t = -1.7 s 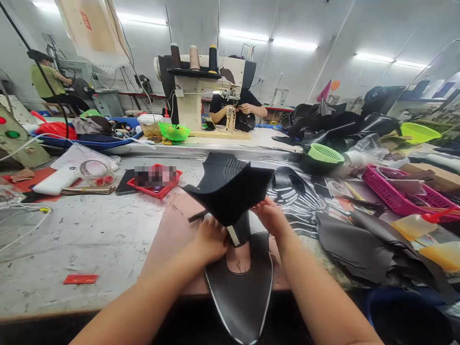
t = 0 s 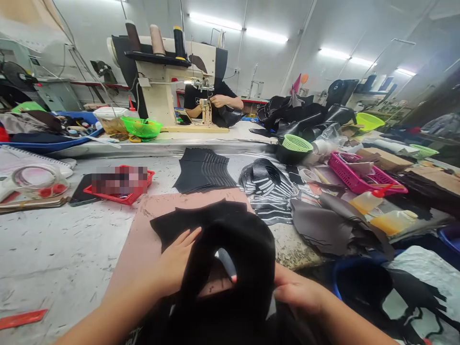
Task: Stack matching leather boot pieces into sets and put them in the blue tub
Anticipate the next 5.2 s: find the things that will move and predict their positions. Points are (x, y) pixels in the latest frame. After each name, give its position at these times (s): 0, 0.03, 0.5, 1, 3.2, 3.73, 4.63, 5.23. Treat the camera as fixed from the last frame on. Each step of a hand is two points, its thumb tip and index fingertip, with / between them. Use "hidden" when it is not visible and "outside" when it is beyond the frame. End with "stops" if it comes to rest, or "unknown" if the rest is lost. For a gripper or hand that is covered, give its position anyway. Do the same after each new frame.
black leather boot upper: (223, 249) (223, 248) (221, 234) (228, 238) (224, 245) (193, 251) (200, 219) (199, 210)
gray-brown leather lining piece: (329, 225) (329, 225) (329, 225) (329, 225) hidden (250, 248) (216, 274) (220, 267)
left hand: (204, 264)/(213, 241) (204, 263)/(214, 241) (201, 239)/(219, 238) (214, 235)/(234, 235) (167, 283)/(191, 276) (171, 296)/(186, 286) (168, 277)/(166, 285) (167, 280)/(174, 275)
right hand: (264, 309)/(236, 309) (262, 310)/(236, 311) (272, 221)/(259, 218) (252, 240)/(242, 229) unknown

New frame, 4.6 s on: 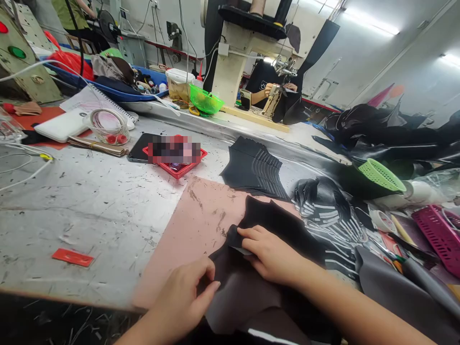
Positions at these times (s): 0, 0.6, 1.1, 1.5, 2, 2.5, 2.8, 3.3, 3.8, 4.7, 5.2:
gray-brown leather lining piece: (255, 292) (262, 287) (259, 279) (260, 278) (259, 279) (261, 280) (260, 278) (260, 280) (265, 280) (251, 282) (276, 260)
left hand: (214, 279)/(209, 287) (210, 279)/(217, 277) (199, 286)/(204, 289) (198, 287)/(201, 292) (200, 287)/(192, 295) (204, 292)/(202, 304) (207, 291)/(204, 302) (202, 297)/(206, 303) (205, 299)/(210, 304) (240, 259)/(247, 235) (241, 264)/(246, 243)
right hand: (247, 256)/(242, 256) (249, 241)/(256, 242) (248, 237)/(252, 238) (247, 238)/(253, 237) (249, 240)/(253, 239) (249, 240)/(254, 238) (252, 238)/(256, 237) (250, 239)/(255, 237) (248, 239)/(250, 233) (266, 289)/(246, 268) (250, 305)/(250, 309)

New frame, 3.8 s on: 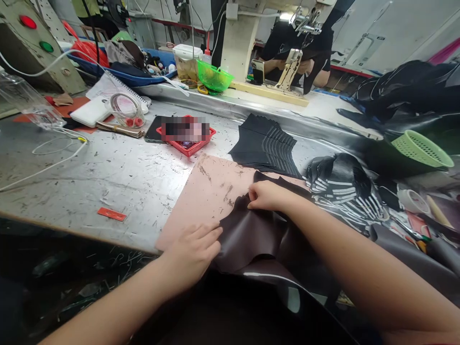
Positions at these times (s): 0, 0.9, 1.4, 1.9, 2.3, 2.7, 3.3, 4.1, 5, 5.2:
black leather boot upper: (284, 187) (284, 187) (284, 187) (284, 187) (284, 187) (284, 187) (290, 179) (282, 184) (292, 188) (295, 187)
gray-brown leather lining piece: (264, 241) (251, 240) (275, 225) (280, 231) (271, 236) (293, 237) (281, 203) (287, 214) (279, 212) (279, 212)
left hand: (209, 247)/(214, 252) (242, 223)/(250, 205) (243, 227)/(249, 211) (240, 246)/(254, 227) (240, 262)/(255, 237) (256, 230)/(263, 211) (319, 291)/(315, 254) (278, 282)/(280, 263) (268, 241)/(266, 242) (267, 242)/(265, 243)
right hand: (250, 207)/(253, 203) (261, 242)/(245, 226) (247, 254)/(247, 258) (243, 274)/(241, 271) (297, 253)/(283, 241) (351, 244)/(338, 234) (315, 232)/(292, 231) (323, 234)/(306, 231) (293, 251)/(304, 257) (293, 251)/(303, 257)

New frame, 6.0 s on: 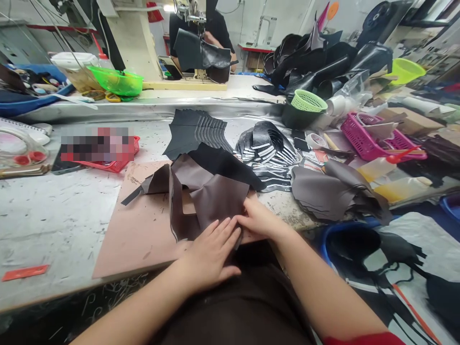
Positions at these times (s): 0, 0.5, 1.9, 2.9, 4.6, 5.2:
black leather boot upper: (219, 168) (221, 173) (219, 175) (217, 175) (206, 191) (203, 187)
gray-brown leather lining piece: (208, 195) (201, 200) (195, 192) (194, 188) (201, 198) (202, 216)
left hand: (238, 259)/(241, 228) (207, 264)/(228, 249) (229, 233)/(236, 217) (221, 213)/(227, 212) (177, 251)/(181, 222) (163, 278)/(198, 227)
right hand: (236, 214)/(233, 210) (237, 205)/(247, 209) (240, 206)/(238, 208) (233, 209)/(222, 198) (236, 232)/(224, 229) (222, 226)/(210, 219)

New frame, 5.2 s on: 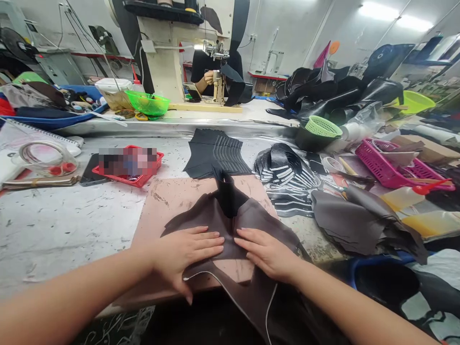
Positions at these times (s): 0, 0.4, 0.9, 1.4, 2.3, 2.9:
black leather boot upper: (229, 206) (231, 202) (229, 202) (225, 204) (218, 211) (219, 219)
gray-brown leather lining piece: (230, 238) (233, 232) (235, 236) (230, 243) (224, 246) (224, 249)
left hand: (192, 309)/(226, 250) (221, 253)/(233, 246) (215, 254)/(235, 244) (219, 269)/(230, 246) (219, 260)/(226, 238) (223, 257)/(225, 240)
right hand: (251, 251)/(237, 241) (248, 244)/(237, 239) (249, 249)/(233, 245) (246, 252)/(231, 240) (238, 246)/(227, 234) (239, 250)/(227, 236)

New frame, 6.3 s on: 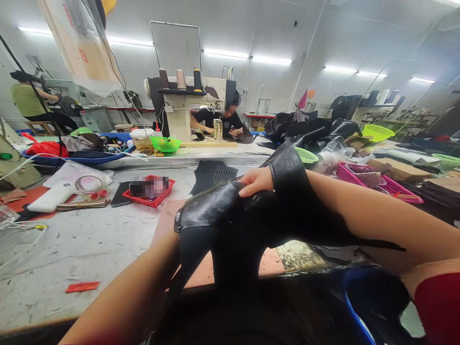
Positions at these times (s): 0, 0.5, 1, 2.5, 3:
black leather boot upper: (244, 220) (269, 130) (245, 145) (265, 142) (265, 142)
gray-brown leather lining piece: hidden hidden (239, 143) (255, 146) (255, 146)
black leather piece with strap: hidden hidden hidden (392, 287) (341, 191)
right hand: (239, 199)/(237, 203) (257, 139)/(261, 139) (232, 153)/(233, 148) (425, 264)/(438, 265) (358, 166)/(345, 166)

